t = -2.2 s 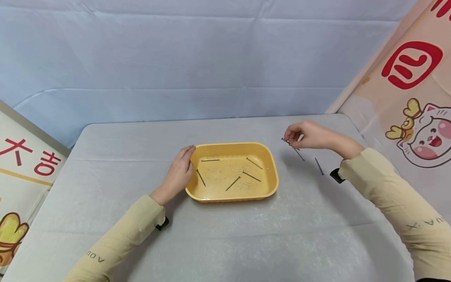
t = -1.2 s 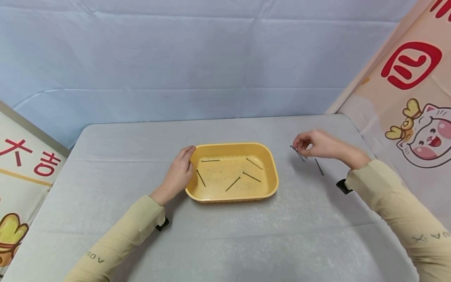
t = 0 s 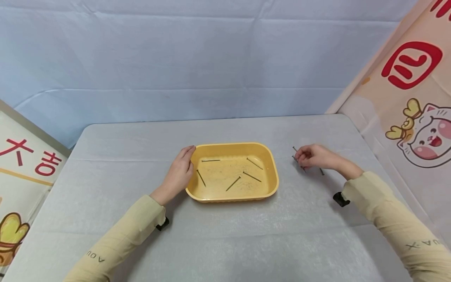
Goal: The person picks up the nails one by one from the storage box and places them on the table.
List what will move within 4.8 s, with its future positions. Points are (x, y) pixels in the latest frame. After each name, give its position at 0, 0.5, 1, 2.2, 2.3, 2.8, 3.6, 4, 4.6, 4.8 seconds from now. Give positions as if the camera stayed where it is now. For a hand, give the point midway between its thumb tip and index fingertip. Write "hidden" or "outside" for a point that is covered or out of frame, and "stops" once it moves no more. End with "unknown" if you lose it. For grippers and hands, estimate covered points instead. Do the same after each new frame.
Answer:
right hand: (302, 161) (301, 166) (300, 169) (302, 164) (302, 162) (301, 156) (293, 153) (292, 152) (289, 150) (287, 149)

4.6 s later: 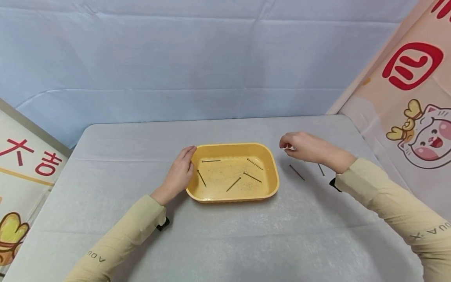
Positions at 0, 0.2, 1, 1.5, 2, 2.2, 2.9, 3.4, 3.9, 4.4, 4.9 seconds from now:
right hand: (289, 150) (287, 150) (281, 144) (273, 142) (265, 146) (261, 147) (251, 152) (243, 155) (238, 162) (233, 173) (232, 176)

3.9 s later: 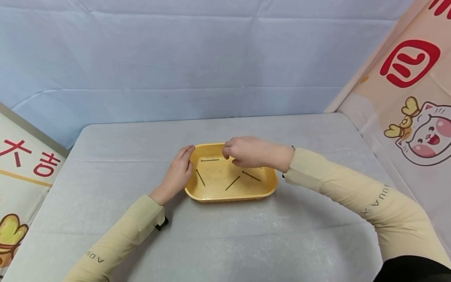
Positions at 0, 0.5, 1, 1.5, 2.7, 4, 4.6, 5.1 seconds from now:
thin dark metal nail: (233, 183) (233, 183) (233, 183) (233, 183) (230, 185) (222, 179) (221, 174) (222, 171)
right hand: (236, 160) (231, 171) (230, 175) (230, 178) (234, 179) (231, 177) (229, 174) (227, 172)

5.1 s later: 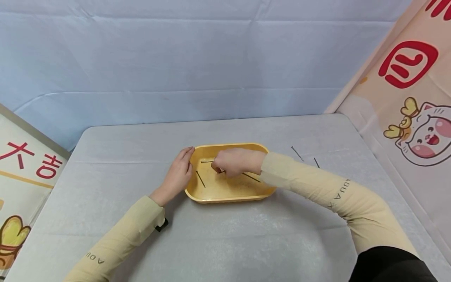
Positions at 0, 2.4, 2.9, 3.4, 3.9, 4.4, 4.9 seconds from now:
thin dark metal nail: (223, 172) (239, 154) (243, 151) (248, 149) (250, 147) (255, 147) (261, 145)
right hand: (228, 174) (245, 154) (248, 152) (251, 151) (254, 149) (259, 147) (265, 145)

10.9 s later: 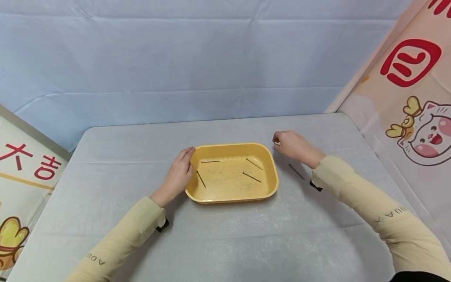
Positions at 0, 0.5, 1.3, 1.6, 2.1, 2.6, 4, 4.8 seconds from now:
right hand: (279, 143) (278, 142) (273, 144) (270, 145) (269, 150) (268, 150) unknown

